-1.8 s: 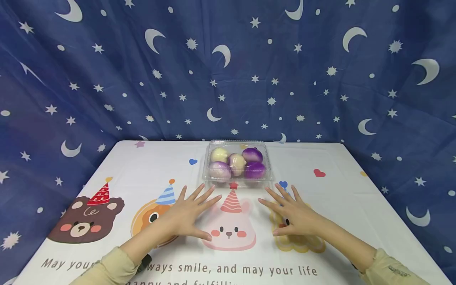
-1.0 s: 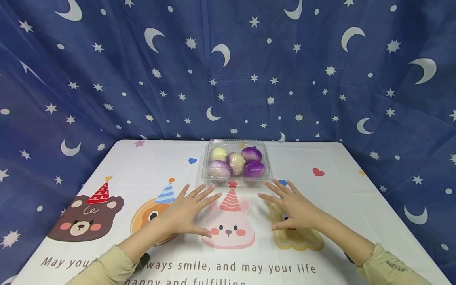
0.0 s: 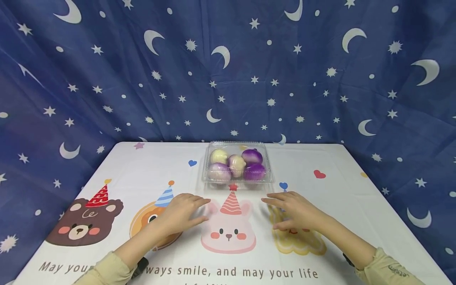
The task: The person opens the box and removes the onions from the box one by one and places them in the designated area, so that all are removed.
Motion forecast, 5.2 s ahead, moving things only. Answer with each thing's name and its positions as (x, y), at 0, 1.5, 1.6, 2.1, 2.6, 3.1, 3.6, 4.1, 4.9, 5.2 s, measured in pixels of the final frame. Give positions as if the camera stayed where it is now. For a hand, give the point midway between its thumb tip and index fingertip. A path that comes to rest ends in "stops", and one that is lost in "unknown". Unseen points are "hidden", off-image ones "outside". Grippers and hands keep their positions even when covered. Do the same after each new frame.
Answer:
left hand: (209, 209) (191, 187) (191, 184) (192, 176) (198, 173) (202, 177) stops
right hand: (266, 213) (241, 193) (238, 192) (219, 186) (209, 179) (204, 180) (204, 179) (206, 179) (204, 181) (206, 177)

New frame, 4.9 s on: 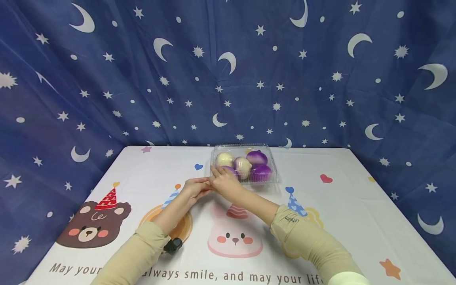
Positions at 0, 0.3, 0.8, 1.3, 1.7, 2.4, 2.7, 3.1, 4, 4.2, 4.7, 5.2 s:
left hand: (210, 182) (211, 182) (212, 181) (209, 181) (209, 181) (209, 181) (208, 180) (210, 185) (233, 190) (238, 188) (250, 186) (256, 183)
right hand: (210, 184) (213, 181) (216, 178) (215, 178) (219, 178) (243, 176) (256, 177) (277, 184) stops

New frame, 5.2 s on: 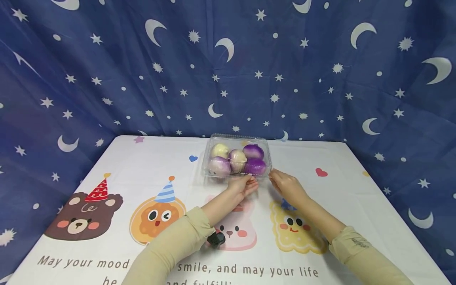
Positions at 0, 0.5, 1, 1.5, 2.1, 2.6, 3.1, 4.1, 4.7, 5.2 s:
left hand: (252, 177) (252, 177) (252, 178) (253, 177) (255, 185) (244, 190) (220, 175) (215, 169) (216, 171) (216, 179)
right hand: (270, 178) (272, 176) (271, 166) (273, 160) (275, 148) (275, 144) (275, 141) (274, 133) (272, 139) (274, 138)

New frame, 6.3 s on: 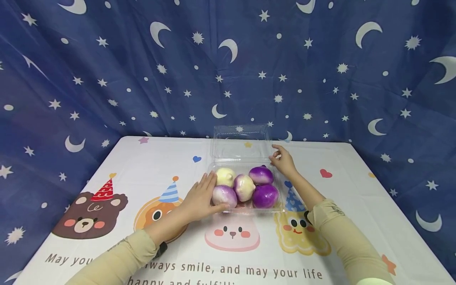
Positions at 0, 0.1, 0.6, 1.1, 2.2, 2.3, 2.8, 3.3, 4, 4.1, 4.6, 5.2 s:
deep purple onion: (265, 196) (265, 196) (265, 196) (265, 196) (265, 196) (265, 196) (265, 196) (265, 195) (266, 194) (266, 194) (269, 189) (272, 182)
right hand: (271, 150) (270, 151) (267, 153) (267, 153) (268, 168) (268, 172) (267, 185) (265, 192) (266, 192) (266, 191) (270, 185) (273, 178)

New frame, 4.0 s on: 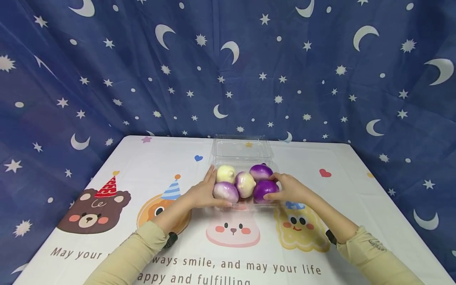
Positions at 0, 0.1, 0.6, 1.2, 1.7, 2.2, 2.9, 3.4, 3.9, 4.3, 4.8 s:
deep purple onion: (266, 192) (266, 191) (269, 187) (272, 180) (277, 174) (280, 167) (287, 160) (289, 159) (287, 163) stops
right hand: (266, 189) (266, 189) (270, 183) (273, 176) (277, 170) (281, 165) (288, 159) (290, 159) (287, 161) stops

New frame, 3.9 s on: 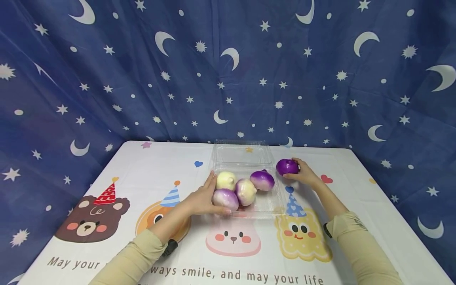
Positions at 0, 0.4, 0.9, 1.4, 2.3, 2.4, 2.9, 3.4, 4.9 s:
right hand: (288, 167) (287, 168) (288, 167) (288, 166) (287, 159) (286, 160) (280, 162) (269, 168) (261, 175)

